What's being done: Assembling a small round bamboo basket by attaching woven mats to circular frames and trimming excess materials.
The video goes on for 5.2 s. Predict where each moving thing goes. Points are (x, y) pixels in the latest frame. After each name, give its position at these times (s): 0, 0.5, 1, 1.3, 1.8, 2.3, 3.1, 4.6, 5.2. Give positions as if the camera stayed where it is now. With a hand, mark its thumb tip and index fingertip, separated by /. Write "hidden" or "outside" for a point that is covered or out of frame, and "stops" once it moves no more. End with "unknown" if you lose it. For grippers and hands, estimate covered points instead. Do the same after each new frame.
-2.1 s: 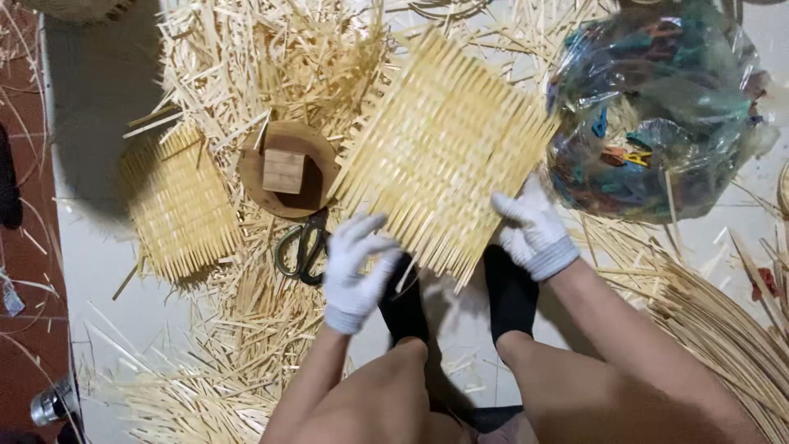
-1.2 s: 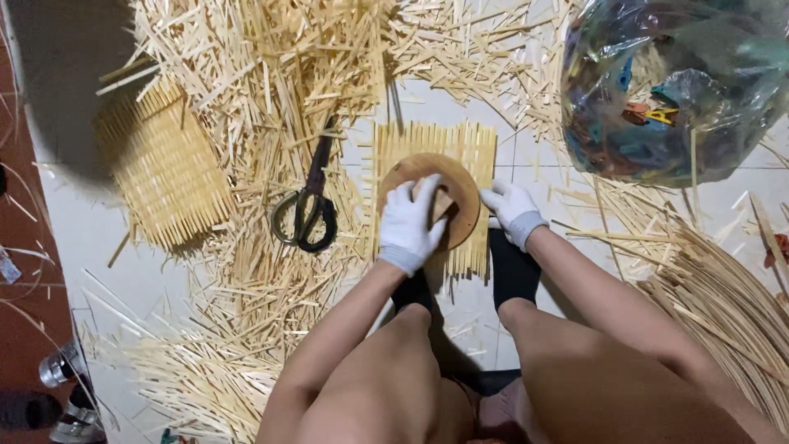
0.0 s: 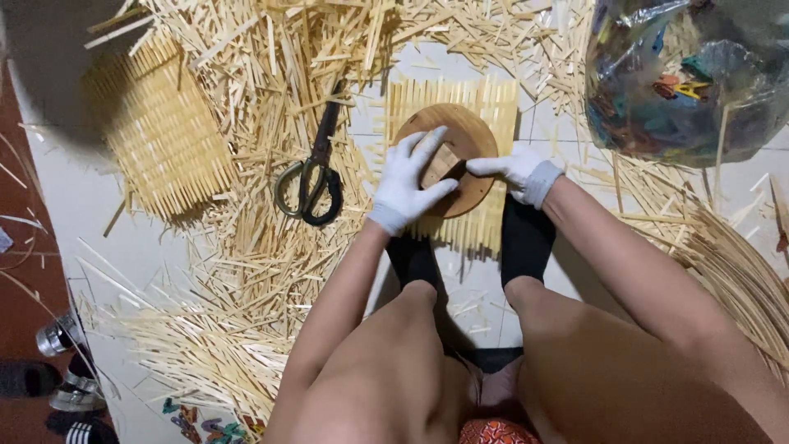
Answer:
woven bamboo mat: (450, 164) (442, 153) (455, 143) (452, 140) (452, 141) (455, 146) (456, 147) (449, 156) (455, 153)
left hand: (447, 181)/(437, 125) (380, 157)/(386, 137) (429, 212)/(446, 158) (431, 219)/(444, 159) (427, 216)/(445, 164) (433, 160)/(441, 135) (430, 142)/(414, 94) (461, 214)/(464, 173) (427, 173)/(419, 159)
right hand: (473, 166)/(464, 154) (470, 171)/(443, 168) (488, 214)/(480, 151) (479, 213)/(476, 149) (482, 210)/(476, 150) (476, 157)/(474, 91) (478, 157)/(481, 87) (415, 133)/(425, 103) (483, 166)/(513, 149)

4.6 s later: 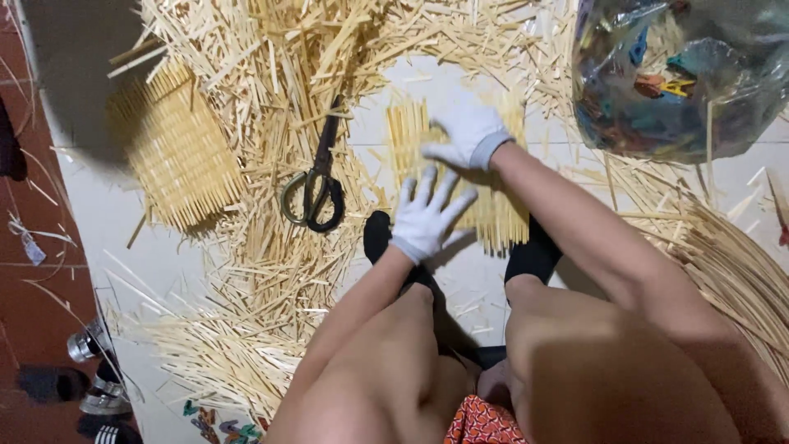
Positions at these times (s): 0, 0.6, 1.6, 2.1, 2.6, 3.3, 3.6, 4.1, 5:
woven bamboo mat: (459, 173) (464, 169) (454, 158) stops
single bamboo hoop: hidden hidden hidden hidden hidden hidden hidden (474, 191) (458, 168)
left hand: (472, 229)/(474, 188) (438, 189)/(429, 176) (426, 201)/(442, 172) (361, 192)/(353, 168) (340, 212)/(328, 193) (355, 210)/(345, 188) (365, 214)/(359, 191) (443, 157)/(431, 96) (396, 190)/(373, 153)
right hand: (425, 151)/(434, 121) (493, 181)/(523, 162) (484, 166)/(512, 145) outside outside outside outside (499, 203)/(499, 178) (506, 146)/(509, 140)

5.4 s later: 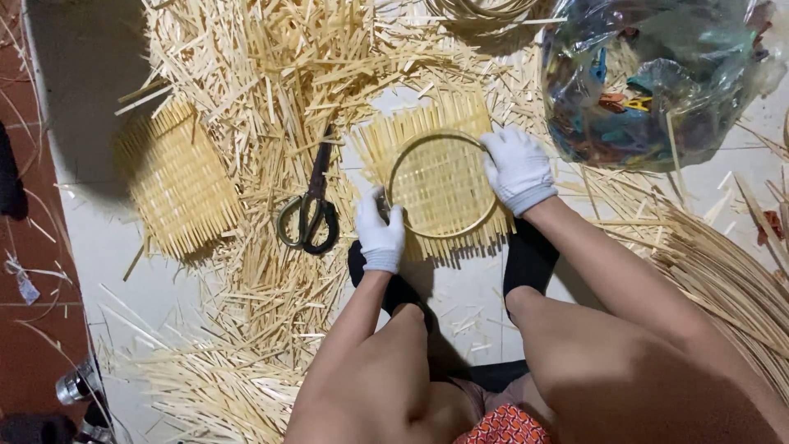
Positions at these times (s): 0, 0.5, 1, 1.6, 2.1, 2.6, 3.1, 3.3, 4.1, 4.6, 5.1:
woven bamboo mat: (436, 176) (436, 176) (436, 176) (461, 228) (467, 239) (475, 228) (464, 235) (461, 231) (454, 236) (449, 246) (448, 250)
single bamboo hoop: (443, 184) (442, 173) (445, 173) (462, 218) (464, 229) (472, 220) (467, 221) (467, 219) (461, 219) (458, 227) (457, 230)
left hand: (396, 207)/(381, 188) (397, 194)/(384, 178) (399, 188)/(384, 157) (417, 232)/(410, 199) (420, 208)/(413, 191) (454, 182)/(471, 162) (454, 179)/(466, 163) (455, 176)/(466, 162) (421, 205)/(420, 185) (419, 199)/(420, 185) (412, 201)/(411, 193)
right hand: (486, 157)/(485, 143) (483, 150)/(483, 138) (486, 146)/(483, 127) (514, 202)/(512, 184) (494, 192)/(497, 182) (494, 177)/(483, 167) (476, 166)/(486, 171) (473, 161)/(479, 167) (470, 160)/(471, 157) (428, 184)/(437, 183) (423, 188)/(431, 177)

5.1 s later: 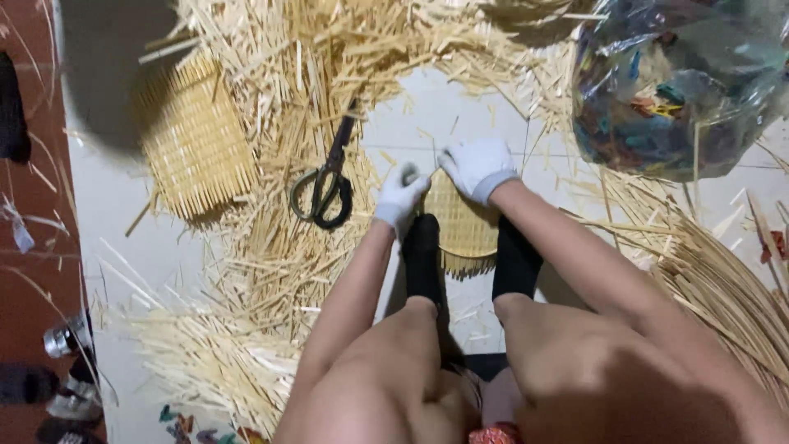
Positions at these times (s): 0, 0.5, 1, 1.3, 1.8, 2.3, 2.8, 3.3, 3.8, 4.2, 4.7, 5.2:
woven bamboo mat: (464, 216) (473, 210) (485, 195) (484, 215) (475, 220) (476, 219) (471, 215) (468, 155) (466, 126) (494, 130) (477, 180) (478, 179)
round wooden mold with block handle: hidden hidden hidden hidden hidden hidden hidden hidden (483, 111) (500, 113) (476, 180) (475, 179)
single bamboo hoop: (466, 207) (471, 211) (484, 197) (486, 222) (477, 217) (477, 216) (474, 213) (467, 156) (468, 132) (494, 141) (477, 183) (478, 182)
left hand: (423, 175)/(423, 167) (469, 254)/(473, 265) (445, 165)/(442, 167) (463, 181)/(453, 173) (450, 172)/(451, 165) (448, 170)/(450, 170) (429, 190)/(428, 185) (426, 182)/(412, 153) (445, 159)/(437, 127) (460, 154)/(464, 140) (441, 233)/(438, 220) (435, 237)/(435, 225)
right hand: (440, 158)/(447, 149) (404, 190)/(421, 191) (530, 167)/(532, 154) (511, 178)/(518, 161) (472, 170)/(473, 159) (469, 156)/(480, 162) (472, 155)/(481, 166) (529, 109)/(520, 112) (504, 146)/(511, 126) (524, 143)/(532, 129) (492, 234)/(495, 228) (461, 201)/(471, 149)

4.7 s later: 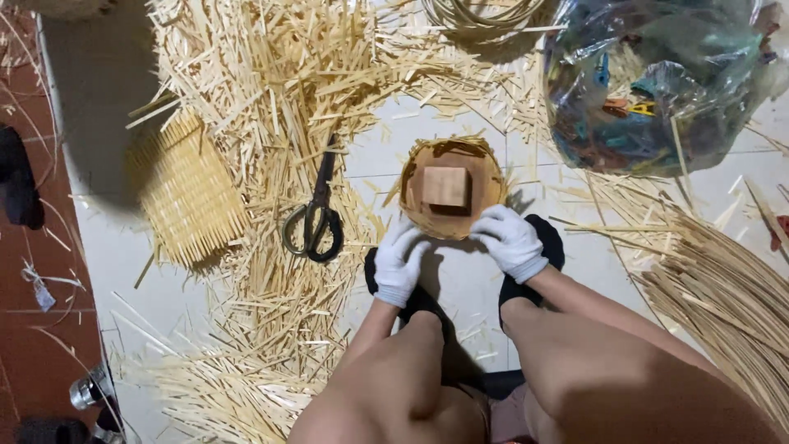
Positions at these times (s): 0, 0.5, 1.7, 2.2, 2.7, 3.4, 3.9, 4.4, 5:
woven bamboo mat: (452, 187) (453, 186) (445, 161) (437, 171) (439, 161) (464, 170) (460, 178) (477, 171) (468, 169)
round wooden mold with block handle: (451, 187) (450, 187) (443, 162) (437, 172) (442, 158) (458, 155) (459, 157) (462, 168) (458, 148)
single bamboo hoop: (452, 190) (454, 189) (447, 163) (439, 175) (442, 166) (471, 174) (472, 180) (486, 181) (481, 178)
black scissors: (319, 203) (319, 203) (319, 203) (313, 208) (316, 200) (402, 233) (420, 229) (425, 234) (431, 226)
left hand: (423, 243)/(418, 230) (419, 247)/(418, 235) (417, 250)/(416, 238) (335, 239)/(317, 223) (318, 232)/(302, 215) (404, 253)/(399, 235) (428, 244)/(421, 231) (429, 257)/(421, 237) (432, 249)/(428, 229)
right hand: (475, 238)/(477, 231) (440, 209)/(440, 159) (441, 187)/(435, 132) (438, 211)/(420, 189) (502, 183)/(487, 174) (489, 184)/(476, 150) (500, 184)/(473, 157) (488, 198)/(484, 131) (486, 181)/(491, 109)

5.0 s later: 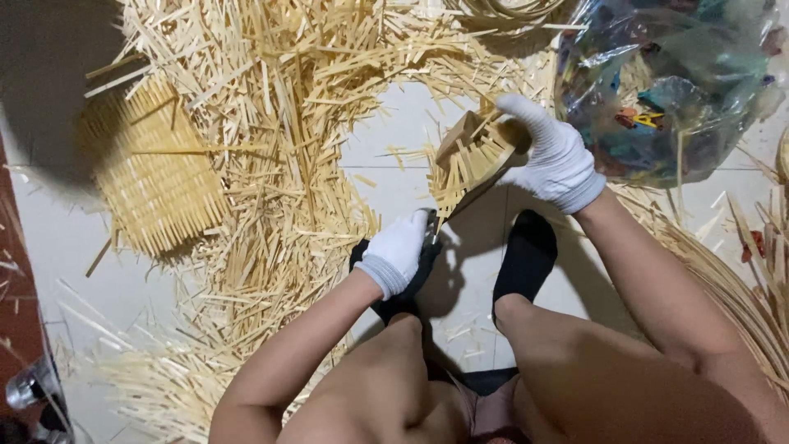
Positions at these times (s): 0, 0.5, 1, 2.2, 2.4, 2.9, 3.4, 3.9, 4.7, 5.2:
woven bamboo mat: (475, 166) (478, 151) (480, 145) (481, 170) (475, 169) (468, 173) (472, 169) (476, 161) (485, 176) (490, 169)
round wooden mold with block handle: (466, 143) (456, 146) (458, 142) (462, 149) (460, 153) (452, 163) (458, 147) (458, 148) (466, 158) (469, 151)
black scissors: (435, 224) (407, 232) (417, 243) (423, 251) (422, 243) stops
left hand: (427, 246)/(423, 224) (406, 250)/(401, 236) (417, 260)/(403, 254) (419, 273)/(406, 258) (422, 264)/(411, 244) (420, 265)/(406, 253) (424, 260)/(407, 247) (423, 258)/(414, 243) (416, 271)/(410, 255) (418, 262)/(410, 248)
right hand: (492, 180)/(505, 105) (488, 176)/(482, 126) (484, 178)/(494, 92) (487, 194)/(483, 137) (486, 190)/(478, 122) (483, 195)/(479, 139) (472, 202)/(491, 108) (478, 198)/(507, 103) (487, 199)/(505, 102) (485, 196)/(494, 119)

